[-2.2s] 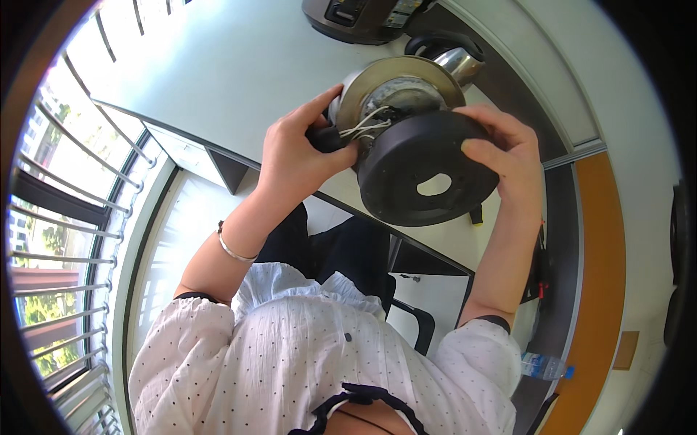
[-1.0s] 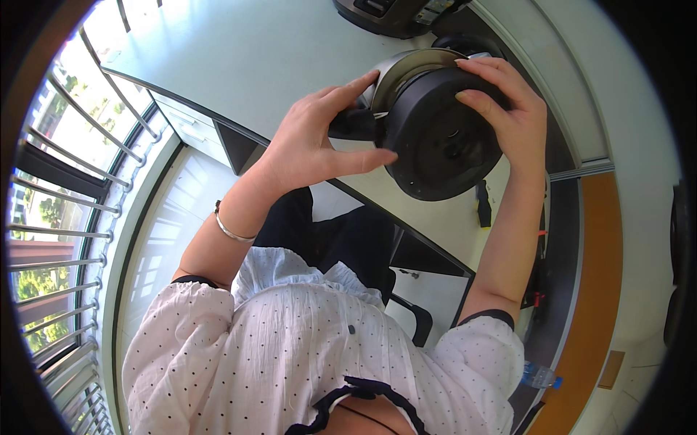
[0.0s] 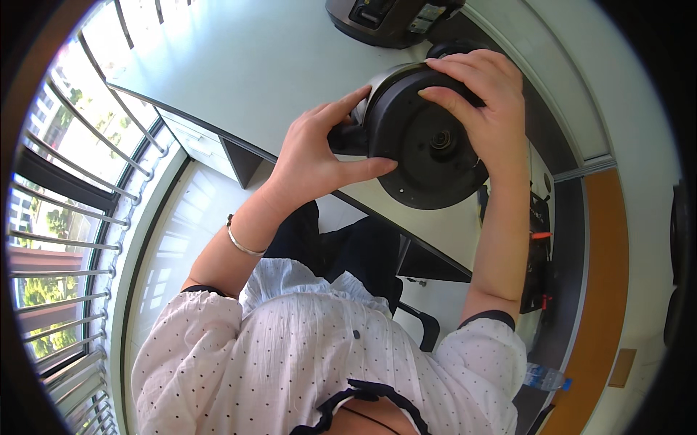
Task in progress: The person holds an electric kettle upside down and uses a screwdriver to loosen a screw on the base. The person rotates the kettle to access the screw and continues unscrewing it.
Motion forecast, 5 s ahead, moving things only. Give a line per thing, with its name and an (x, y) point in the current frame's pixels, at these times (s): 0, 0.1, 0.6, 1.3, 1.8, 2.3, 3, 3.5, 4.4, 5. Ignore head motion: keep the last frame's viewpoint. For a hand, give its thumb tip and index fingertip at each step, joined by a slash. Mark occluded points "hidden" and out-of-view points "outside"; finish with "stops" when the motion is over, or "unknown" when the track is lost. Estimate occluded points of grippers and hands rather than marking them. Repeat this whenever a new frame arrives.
stainless steel electric kettle with black handle: (401, 107) (404, 105) (415, 111) (403, 110) (400, 105) (405, 116) (429, 132) (429, 127) (439, 128) (435, 124)
round black plastic kettle base cover: (432, 138) (435, 137) (443, 146) (433, 142) (432, 146) (428, 155) (456, 100) (454, 95) (462, 85) (460, 83)
left hand: (386, 171)/(368, 94) (388, 168)/(366, 94) (391, 162)/(368, 96) (385, 171)/(370, 95) (389, 185)/(374, 96) (357, 166)/(379, 106) (370, 120)/(370, 66) (385, 122)/(369, 53) (428, 135)/(390, 45) (429, 130)/(392, 50)
right hand: (428, 91)/(441, 65) (428, 92)/(439, 65) (453, 116)/(480, 83) (457, 157)/(499, 133) (442, 157)/(494, 133) (454, 155)/(476, 141) (515, 117)/(512, 86) (510, 110)/(499, 84) (470, 124)/(504, 95) (450, 138)/(521, 88)

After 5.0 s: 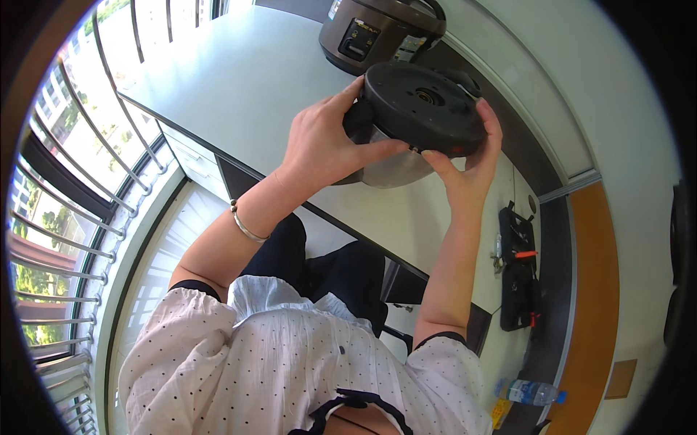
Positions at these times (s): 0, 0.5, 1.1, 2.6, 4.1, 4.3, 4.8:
stainless steel electric kettle with black handle: (403, 144) (402, 147) (403, 149) (401, 152) (393, 171) stops
round black plastic kettle base cover: (425, 105) (420, 107) (424, 109) (422, 126) (420, 213) (418, 216) (415, 219)
left hand: (397, 149)/(366, 79) (392, 153)/(361, 82) (387, 157)/(365, 85) (384, 170)/(364, 87) (364, 255)/(369, 164) (370, 246)/(370, 169) (367, 249)/(363, 169)
right hand: (417, 156)/(484, 105) (410, 158)/(475, 105) (423, 161)/(464, 118) (414, 199)/(440, 147) (431, 229)/(474, 201) (428, 234)/(471, 205) (433, 223)/(467, 205)

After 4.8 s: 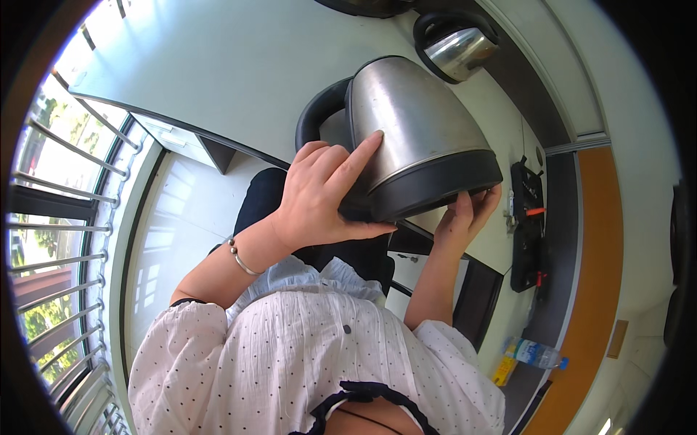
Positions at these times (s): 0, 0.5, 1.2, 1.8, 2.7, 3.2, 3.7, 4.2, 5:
stainless steel electric kettle with black handle: (412, 130) (410, 129) (418, 128) (426, 123) (422, 134) (419, 125) (423, 129) stops
round black plastic kettle base cover: (438, 188) (433, 186) (414, 179) (413, 161) (423, 141) (430, 162) (447, 177) (447, 181) (447, 184)
left hand: (384, 226)/(378, 133) (382, 214)/(378, 125) (349, 201)/(344, 110) (352, 183)/(339, 97) (363, 150)/(354, 81) (383, 184)/(382, 99) (403, 199)/(410, 121) (404, 203)/(415, 124) (406, 207)/(412, 123)
right hand: (455, 190)/(490, 168) (451, 188)/(485, 165) (436, 187)/(473, 156) (459, 167)/(472, 138) (480, 169)/(478, 129) (478, 167)/(466, 144) (494, 178)/(478, 147) (517, 175)/(500, 140) (515, 181)/(498, 147)

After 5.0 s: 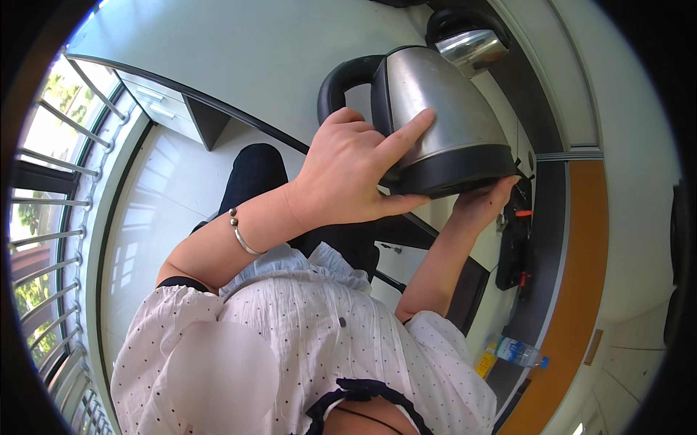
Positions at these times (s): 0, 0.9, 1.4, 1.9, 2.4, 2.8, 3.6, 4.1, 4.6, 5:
stainless steel electric kettle with black handle: (433, 117) (435, 122) (441, 119) (438, 110) (436, 100) (436, 100) (435, 114) stops
round black plastic kettle base cover: (452, 174) (438, 173) (440, 135) (442, 112) (440, 102) (440, 100) (442, 118) stops
left hand: (411, 193)/(430, 108) (375, 186)/(391, 101) (381, 129)/(372, 56) (386, 88)/(376, 49) (389, 75)/(368, 56) (387, 73)/(367, 61) (393, 90)/(381, 46) (401, 116)/(389, 41) (406, 114)/(388, 42) (399, 108)/(382, 45)
right hand: (517, 179)/(501, 145) (486, 173)/(491, 140) (511, 134)/(498, 105) (517, 119)/(509, 85) (518, 105)/(509, 81) (517, 102)/(510, 77) (503, 116)/(510, 95) (508, 115)/(511, 97) (508, 117)/(516, 99) (503, 124)/(515, 105)

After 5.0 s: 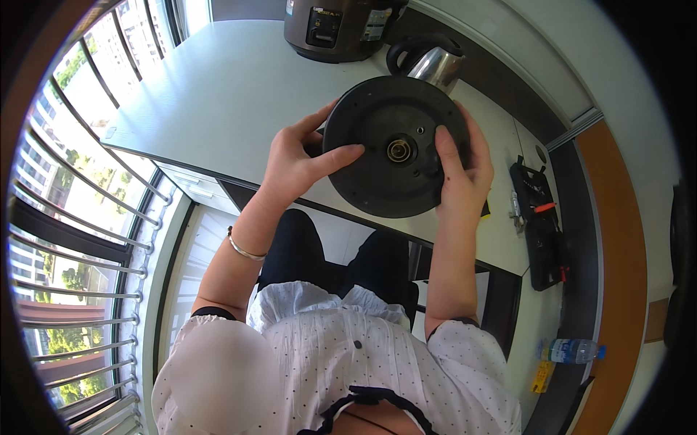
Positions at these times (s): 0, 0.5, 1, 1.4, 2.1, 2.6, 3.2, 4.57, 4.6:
left hand: (355, 152)/(337, 106) (346, 146)/(337, 110) (348, 143)/(339, 110) (345, 143)/(338, 112) (339, 144)/(333, 114) (343, 145)/(337, 113) (342, 150)/(338, 114) (335, 139)/(335, 112) (335, 139)/(336, 111)
right hand: (441, 128)/(455, 106) (432, 126)/(448, 103) (436, 121)/(448, 96) (432, 119)/(443, 95) (426, 122)/(437, 96) (428, 116)/(435, 92) (423, 114)/(432, 87) stops

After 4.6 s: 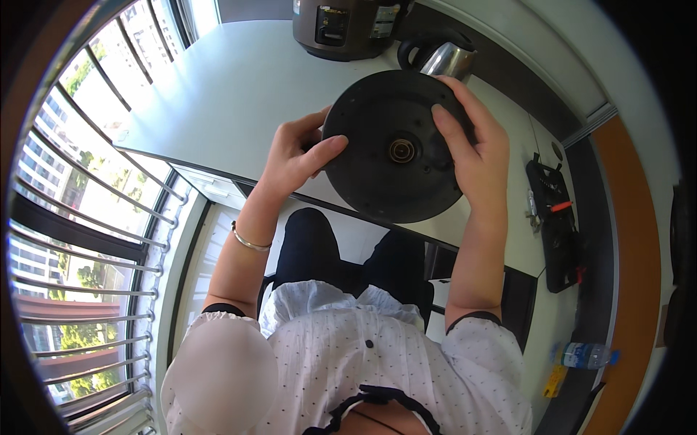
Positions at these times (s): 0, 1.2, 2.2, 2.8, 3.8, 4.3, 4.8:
left hand: (345, 139)/(346, 110) (351, 147)/(348, 109) (354, 166)/(348, 106) (356, 157)/(349, 106) (355, 153)/(347, 107) (352, 153)/(345, 105) (353, 162)/(344, 110)
right hand: (434, 110)/(441, 84) (420, 122)/(432, 78) (419, 133)/(431, 80) (437, 140)/(489, 97) (431, 172)/(469, 127) (456, 166)/(478, 126) (464, 160)/(471, 125)

